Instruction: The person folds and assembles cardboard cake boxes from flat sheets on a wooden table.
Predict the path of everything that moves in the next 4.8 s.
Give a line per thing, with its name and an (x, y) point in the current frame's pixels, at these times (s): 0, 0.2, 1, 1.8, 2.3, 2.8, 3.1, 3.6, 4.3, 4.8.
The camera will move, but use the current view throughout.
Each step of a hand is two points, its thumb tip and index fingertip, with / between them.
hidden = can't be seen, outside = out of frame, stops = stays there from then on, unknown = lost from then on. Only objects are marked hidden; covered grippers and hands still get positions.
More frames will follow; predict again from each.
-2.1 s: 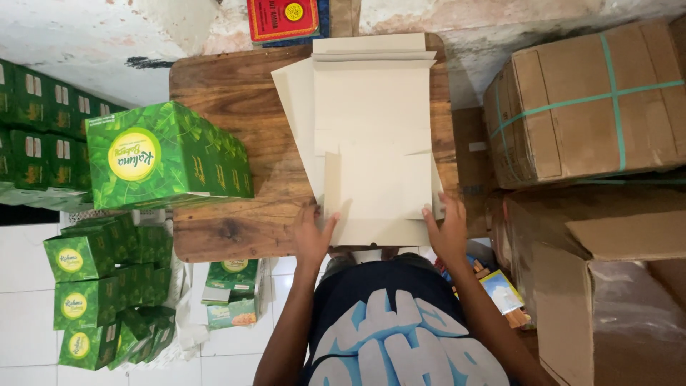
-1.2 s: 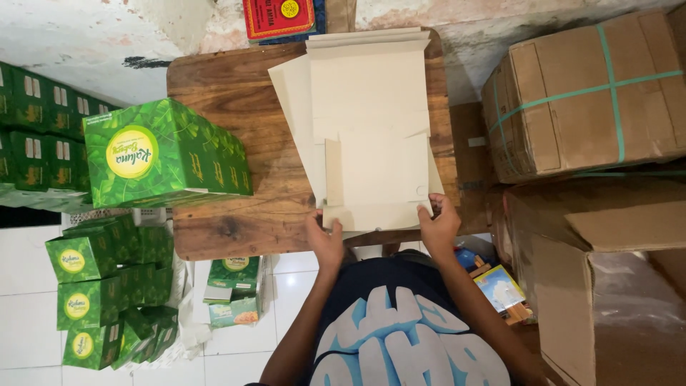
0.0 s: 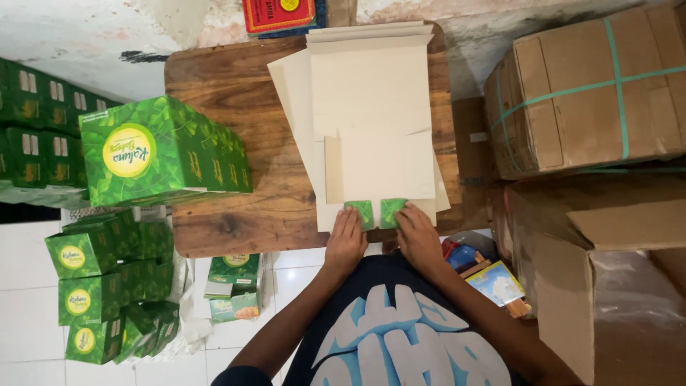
stack of flat cardboard box blanks: (374, 131) (372, 130) (372, 129) (373, 138) (375, 142) (372, 145) (374, 144) stops
left hand: (363, 232)/(358, 213) (362, 236)/(357, 216) (351, 239)/(357, 219) (317, 220)/(309, 212) (326, 137)/(311, 139) (322, 141)/(314, 149) (316, 135)/(325, 158) (321, 137)/(326, 147) (331, 141)/(331, 144) (351, 147)/(348, 125)
right hand: (400, 231)/(397, 213) (403, 235)/(396, 213) (410, 239)/(394, 214) (431, 211)/(452, 198) (421, 129)/(432, 129) (420, 133)/(431, 133) (423, 129)/(425, 130) (425, 126)/(424, 130) (405, 135)/(411, 128) (397, 142)/(394, 126)

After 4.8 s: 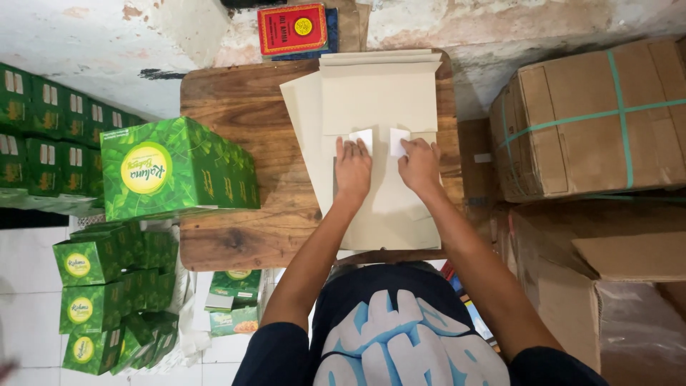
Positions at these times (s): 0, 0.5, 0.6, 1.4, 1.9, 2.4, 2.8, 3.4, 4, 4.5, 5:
left hand: (359, 160)/(356, 138) (363, 164)/(360, 142) (362, 167)/(361, 144) (346, 134)/(344, 127) (337, 130)/(326, 132) (333, 119)/(322, 123) (336, 119)/(331, 124) (340, 109)/(322, 102) (346, 112)/(337, 99) (356, 115)/(342, 100) (354, 110)/(342, 98)
right hand: (404, 157)/(401, 141) (409, 160)/(397, 142) (408, 162)/(398, 143) (420, 135)/(421, 130) (428, 124)/(437, 121) (429, 119)/(433, 118) (425, 117)/(431, 110) (429, 115)/(433, 108) (417, 115)/(428, 109) (415, 109)/(429, 92) (424, 97)/(432, 80)

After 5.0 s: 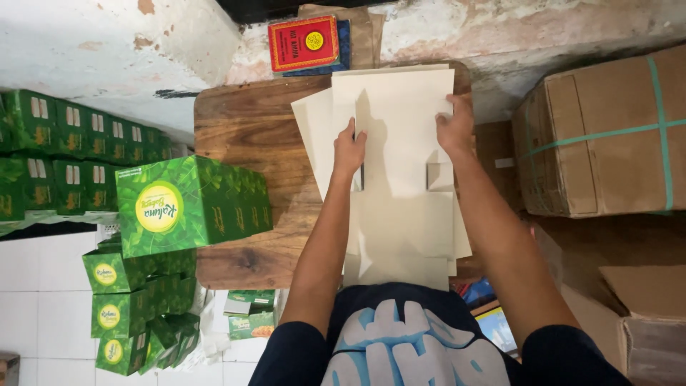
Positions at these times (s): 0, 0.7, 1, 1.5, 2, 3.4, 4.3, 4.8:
left hand: (364, 131)/(352, 117) (366, 133)/(352, 119) (365, 131)/(354, 118) (376, 133)/(365, 123) (360, 134)/(356, 120) (387, 140)/(373, 121) (390, 130)/(375, 122) (370, 148)/(378, 111)
right hand: (440, 115)/(449, 97) (446, 104)/(447, 100) (454, 101)/(470, 97) (453, 99)/(459, 102) (447, 111)/(452, 113) (399, 146)/(411, 115) (410, 155)/(406, 120) (422, 145)/(415, 109)

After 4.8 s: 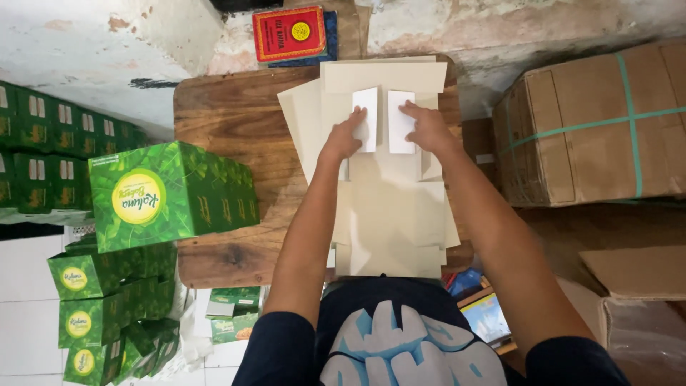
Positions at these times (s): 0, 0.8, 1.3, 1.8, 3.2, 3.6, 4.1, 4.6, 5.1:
stack of flat cardboard box blanks: (388, 172) (388, 175) (392, 185) (387, 185) (389, 176) (389, 175) (390, 176) (390, 178) (382, 178)
left hand: (356, 144)/(364, 108) (349, 97)/(343, 96) (332, 90)/(321, 80) (344, 91)/(337, 86) (386, 111)/(362, 84) (388, 111)/(363, 81) (383, 109)/(366, 84) (379, 110)/(364, 84) (334, 147)/(321, 132)
right hand: (407, 140)/(400, 105) (427, 107)/(432, 100) (436, 89)/(448, 86) (420, 90)/(430, 87) (403, 112)/(398, 85) (402, 111)/(401, 84) (405, 111)/(401, 83) (407, 117)/(402, 84) (414, 154)/(431, 128)

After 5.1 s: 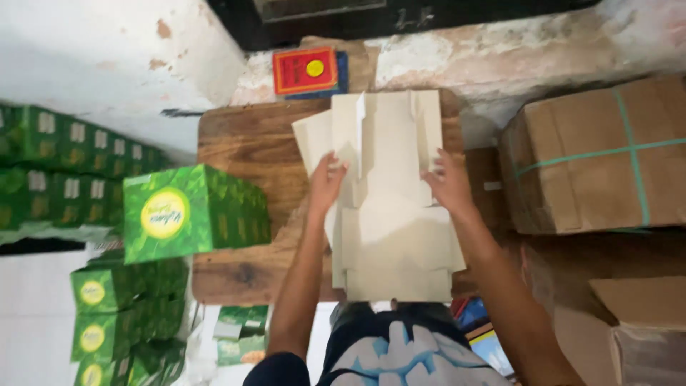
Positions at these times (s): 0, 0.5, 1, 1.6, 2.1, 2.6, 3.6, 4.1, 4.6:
stack of flat cardboard box blanks: (391, 195) (387, 212) stops
single green-printed cake box blank: hidden hidden hidden hidden hidden hidden (389, 218) (391, 212) (388, 204)
left hand: (346, 165)/(334, 153) (343, 287)/(336, 271) (359, 292)/(340, 258) (356, 309)/(351, 278) (356, 306)/(352, 280) (356, 310)/(352, 281) (393, 317)/(387, 286) (395, 288)/(389, 252) (392, 254)/(383, 227)
right hand: (422, 173)/(437, 150) (428, 280)/(439, 256) (408, 279)/(412, 255) (408, 311)/(395, 274) (408, 312)/(401, 279) (408, 311)/(403, 278) (406, 273)/(410, 270) (438, 204)/(440, 203) (420, 177)/(425, 179)

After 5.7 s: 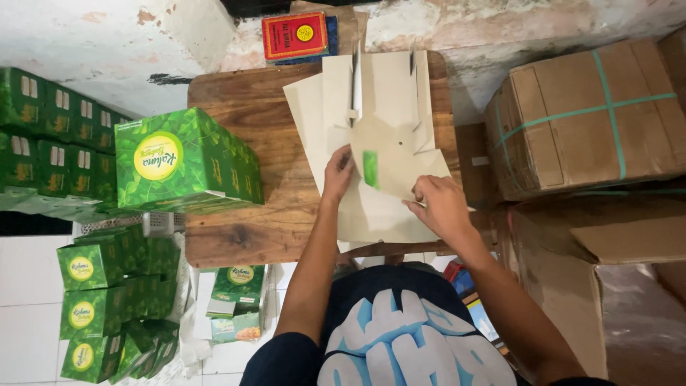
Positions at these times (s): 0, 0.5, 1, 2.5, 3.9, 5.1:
single green-printed cake box blank: (392, 145) (409, 94) (404, 138) (390, 139) stops
left hand: (352, 164)/(348, 146) (376, 167)/(362, 132) (337, 146)/(343, 138) (351, 194)/(353, 197) (356, 196)/(357, 202) (365, 204)/(356, 202)
right hand: (406, 207)/(418, 194) (454, 109)/(455, 103) (413, 209)/(406, 198) (366, 196)/(374, 199) (369, 196)/(372, 195) (369, 199)/(361, 196)

